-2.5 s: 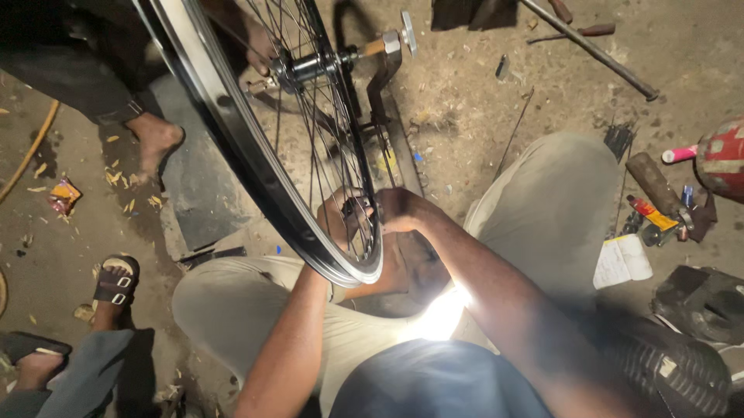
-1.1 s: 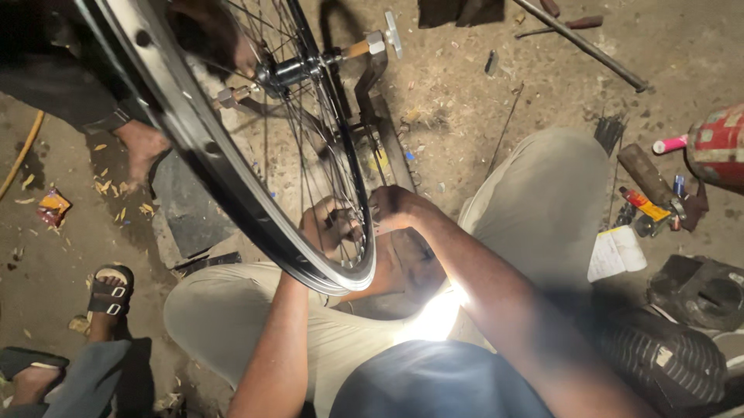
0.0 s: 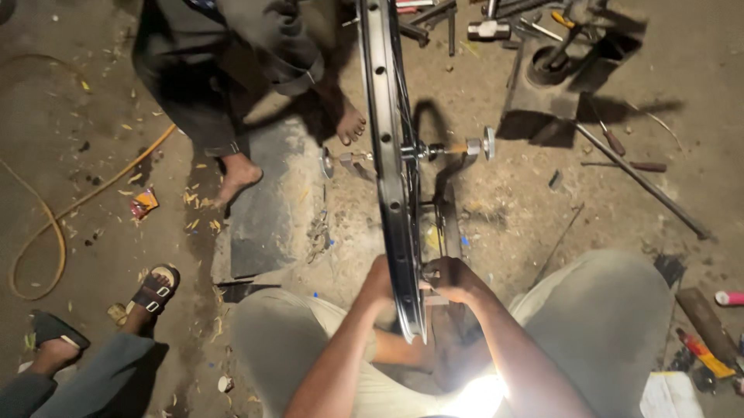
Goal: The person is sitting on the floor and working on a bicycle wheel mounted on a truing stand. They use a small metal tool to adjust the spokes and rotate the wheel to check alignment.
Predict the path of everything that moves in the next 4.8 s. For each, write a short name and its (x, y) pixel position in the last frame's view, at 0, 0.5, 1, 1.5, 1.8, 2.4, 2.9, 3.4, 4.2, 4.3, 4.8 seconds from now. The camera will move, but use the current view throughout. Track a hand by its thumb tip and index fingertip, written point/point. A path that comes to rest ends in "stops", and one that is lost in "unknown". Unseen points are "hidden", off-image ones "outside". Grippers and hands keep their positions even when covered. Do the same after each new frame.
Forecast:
bicycle wheel: (398, 163) (396, 163) (396, 160) (397, 159) (395, 161) (371, 191) (374, 187) (372, 183) (377, 188) stops
left hand: (425, 286)/(414, 273) (420, 271)/(412, 270) (416, 269)/(418, 270) (416, 284)/(417, 273) (424, 290)/(417, 277) (418, 273)/(416, 267) (406, 258)/(416, 261) (407, 279)/(410, 266) (420, 284)/(412, 267) (421, 284)/(409, 267) (424, 266)/(407, 261)
right hand: (424, 283)/(427, 280) (430, 278)/(422, 272) (428, 285)/(419, 271) (423, 298)/(418, 273) (425, 299)/(415, 275) (429, 258)/(429, 249) (426, 260)/(429, 248) (427, 272)/(423, 264) (445, 232)/(443, 227) (452, 235)/(448, 229) (480, 264)/(480, 254)

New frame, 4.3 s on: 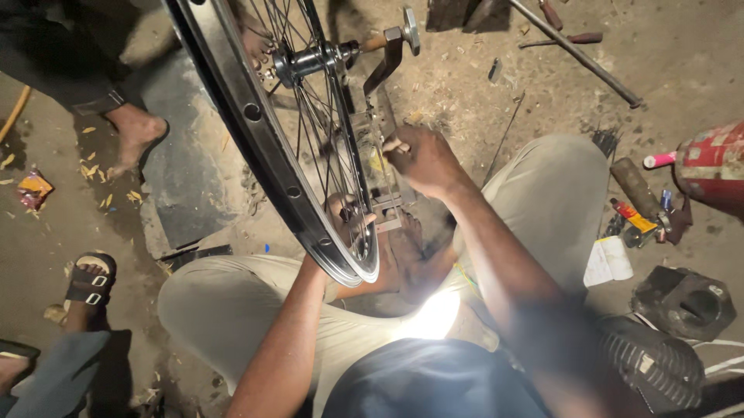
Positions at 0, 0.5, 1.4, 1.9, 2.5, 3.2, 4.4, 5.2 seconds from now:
bicycle wheel: (291, 116) (294, 109) (325, 73) (244, 89) (244, 89) (261, 75) (358, 78) (358, 78)
silver ring spoke wrench: (351, 212) (356, 214) (367, 217) (258, 222) (223, 262) (245, 257) (314, 165) (291, 160)
lit light bulb: (434, 316) (434, 316) (434, 316) (434, 316) (434, 316) (434, 316) hidden (458, 225)
left hand: (371, 214)/(355, 199) (371, 194)/(352, 193) (372, 214)/(366, 218) (256, 241)/(269, 233) (241, 272)/(268, 256) (273, 258)/(294, 248) (327, 163)/(321, 181) (310, 155)/(308, 172)
right hand: (390, 155)/(385, 150) (424, 181)/(424, 170) (425, 198)/(429, 185) (425, 199)/(429, 186) (425, 198)/(428, 182) (267, 120)/outside (413, 246)/(406, 238) (442, 213)/(441, 199)

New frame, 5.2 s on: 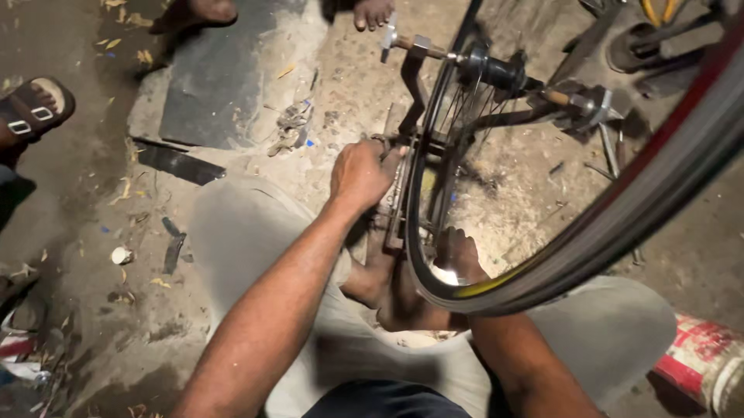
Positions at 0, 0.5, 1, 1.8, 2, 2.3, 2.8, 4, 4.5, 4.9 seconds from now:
bicycle wheel: (523, 128) (523, 128) (523, 128) (523, 128) (523, 128) (523, 128) (523, 128) (523, 128) (520, 109) (523, 115)
silver ring spoke wrench: (378, 143) (384, 142) (392, 154) (383, 180) (388, 176) (387, 178) (400, 170) (388, 288) (396, 291) (400, 292)
lit light bulb: (445, 275) (425, 232) (403, 239) (405, 243) (409, 249) stops
left hand: (402, 150)/(384, 163) (405, 148)/(387, 162) (409, 167)/(391, 169) (390, 191)/(380, 191) (395, 184)/(386, 188) (398, 185)/(384, 189) (424, 176)/(413, 183) (415, 294)/(413, 283) (420, 297)/(420, 283) (419, 293)/(426, 275)
right hand: (438, 258)/(442, 245) (404, 284)/(410, 272) (387, 291)/(390, 276) (427, 275)/(436, 263) (446, 246)/(447, 246) (447, 225)/(449, 221) (456, 214)/(449, 213) (427, 215)/(416, 235) (410, 222)/(417, 235) (409, 224)/(420, 232)

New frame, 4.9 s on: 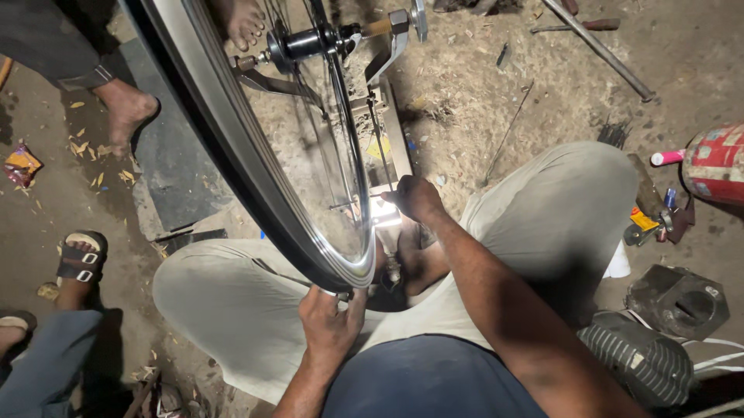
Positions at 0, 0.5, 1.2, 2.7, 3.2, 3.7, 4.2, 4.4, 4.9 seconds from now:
bicycle wheel: (273, 116) (271, 120) (270, 121) (274, 107) (283, 122) (284, 127) (291, 125) (298, 117) (293, 115)
silver ring spoke wrench: (334, 295) (336, 302) hidden (229, 295) (310, 318) (259, 315) (195, 266) (235, 275) (297, 288)
left hand: (361, 284)/(350, 270) (357, 284)/(350, 272) (372, 275)/(365, 260) (323, 243)/(276, 220) (369, 287)/(338, 267) (335, 277)/(294, 248) (265, 207)/(248, 187) (207, 36)/(196, 12) (199, 118)/(195, 118)
right hand: (383, 196)/(401, 196) (382, 195)/(400, 196) (382, 194)/(401, 194) (384, 189)/(403, 185) (382, 142)/(391, 131) (387, 190)/(402, 192) stops

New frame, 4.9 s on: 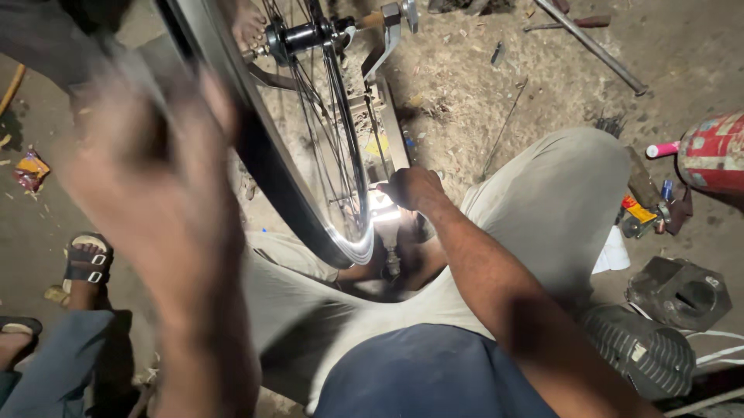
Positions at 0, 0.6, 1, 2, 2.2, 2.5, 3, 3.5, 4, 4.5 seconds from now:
bicycle wheel: (291, 104) (283, 109) (277, 110) (321, 111) (353, 103) (361, 95) (361, 96) (341, 105) (273, 125) (251, 127)
silver ring spoke wrench: (296, 269) (335, 285) (320, 278) (311, 217) (311, 222) (304, 228) (308, 231) (318, 227) (335, 206) (337, 208)
left hand: (205, 96)/(201, 98) (348, 265)/(347, 250) (342, 271)/(334, 267) (297, 222)/(308, 208) (289, 227)/(306, 211) (277, 234)/(299, 216) (277, 237)/(304, 220) (289, 230)/(315, 216) (335, 208)/(336, 197) (335, 210)/(335, 200)
right hand: (377, 186)/(396, 195) (373, 187)/(393, 196) (374, 188)/(393, 196) (366, 247)/(348, 217) (378, 244)/(371, 226) (382, 246)/(376, 227) (380, 246)/(377, 233) (377, 248)/(372, 222) (366, 253)/(352, 221) (379, 247)/(360, 218)

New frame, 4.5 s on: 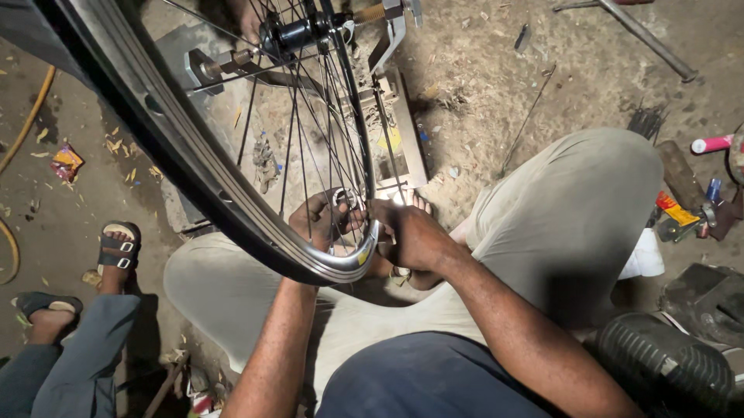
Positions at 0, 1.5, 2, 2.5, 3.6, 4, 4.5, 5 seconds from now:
bicycle wheel: (256, 116) (255, 104) (256, 116) (286, 105) (258, 73) (263, 79) (262, 101) (336, 66)
silver ring spoke wrench: (345, 200) (353, 178) (355, 182) hidden hidden hidden hidden (348, 200)
dark ring spoke wrench: hidden hidden hidden hidden hidden hidden (423, 95) (425, 205)
left hand: (342, 202)/(343, 191) (355, 185)/(356, 170) (354, 176)/(358, 173) (364, 181)/(363, 180) (358, 191)/(357, 191) (354, 192)/(358, 191) (357, 199)/(355, 195) (356, 204)/(350, 197)
right hand: (386, 242)/(368, 211) (382, 235)/(384, 232) (382, 234)/(381, 229) (396, 193)/(395, 182) (390, 112)/(378, 115) (391, 110)/(378, 124) (410, 96)/(413, 93) (418, 218)/(424, 180)

